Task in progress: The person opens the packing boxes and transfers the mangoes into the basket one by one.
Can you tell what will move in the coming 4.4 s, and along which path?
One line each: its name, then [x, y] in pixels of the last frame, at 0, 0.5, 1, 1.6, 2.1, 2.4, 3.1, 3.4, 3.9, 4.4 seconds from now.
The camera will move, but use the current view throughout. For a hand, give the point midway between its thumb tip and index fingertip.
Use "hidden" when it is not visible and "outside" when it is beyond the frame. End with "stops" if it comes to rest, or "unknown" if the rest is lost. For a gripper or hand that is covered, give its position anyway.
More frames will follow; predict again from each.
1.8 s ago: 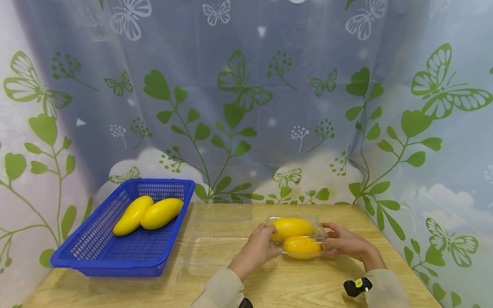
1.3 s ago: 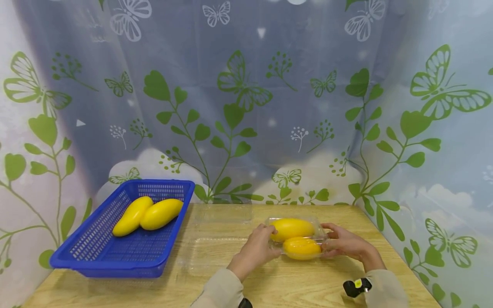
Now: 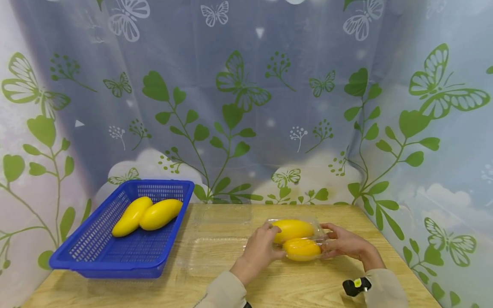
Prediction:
left hand: [282, 238] [283, 237] [282, 238] [282, 235] [280, 236] [279, 239] [280, 239] [277, 235] [272, 220] [269, 214]

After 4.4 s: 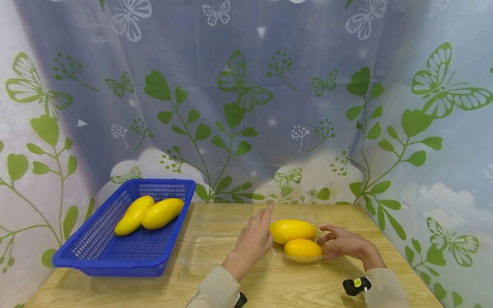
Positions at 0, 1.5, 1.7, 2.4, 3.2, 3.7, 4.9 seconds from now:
left hand: [270, 213] [287, 221] [287, 222] [289, 226] [288, 228] [287, 228] [287, 224]

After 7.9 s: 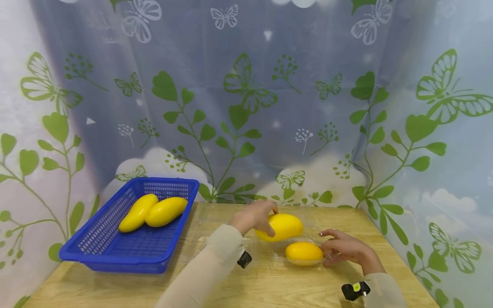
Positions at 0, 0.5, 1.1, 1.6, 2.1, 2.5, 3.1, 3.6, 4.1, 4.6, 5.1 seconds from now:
long yellow mango: [279, 228] [275, 226] [271, 225] [265, 222] [259, 221] [257, 221] [251, 220] [243, 217] [235, 216] [226, 215] [215, 211]
left hand: [275, 222] [271, 220] [267, 220] [261, 217] [256, 216] [254, 216] [249, 215] [240, 213] [231, 210] [222, 210] [213, 207]

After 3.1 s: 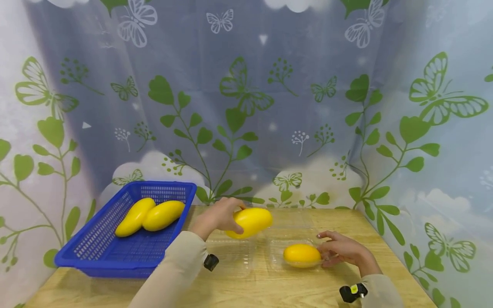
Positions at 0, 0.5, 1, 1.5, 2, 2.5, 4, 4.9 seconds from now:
long yellow mango: [249, 222] [240, 220] [232, 218] [223, 217] [213, 214] [205, 212] [178, 211] [169, 214]
left hand: [246, 217] [237, 216] [229, 213] [220, 213] [210, 210] [204, 209] [179, 208] [169, 211]

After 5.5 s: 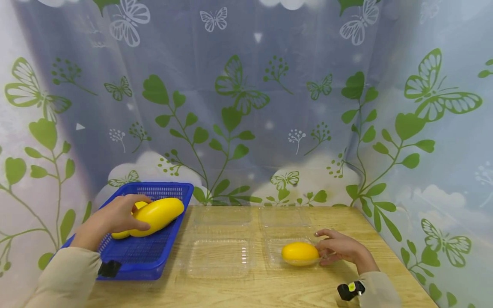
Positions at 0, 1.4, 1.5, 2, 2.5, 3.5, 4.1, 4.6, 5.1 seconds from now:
long yellow mango: [156, 216] [138, 220] [137, 220] [133, 224] [131, 229] [132, 231] [132, 233] [130, 238] [135, 235]
left hand: [157, 213] [138, 216] [137, 217] [132, 219] [130, 222] [127, 226] [126, 228] [123, 231] [128, 229]

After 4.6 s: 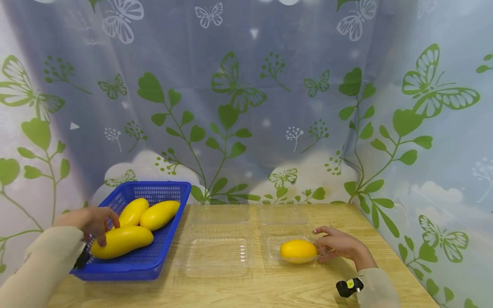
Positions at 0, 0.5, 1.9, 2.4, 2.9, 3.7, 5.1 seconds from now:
left hand: [120, 231] [125, 229] [162, 213] [187, 214] [204, 215] [223, 219] [242, 224]

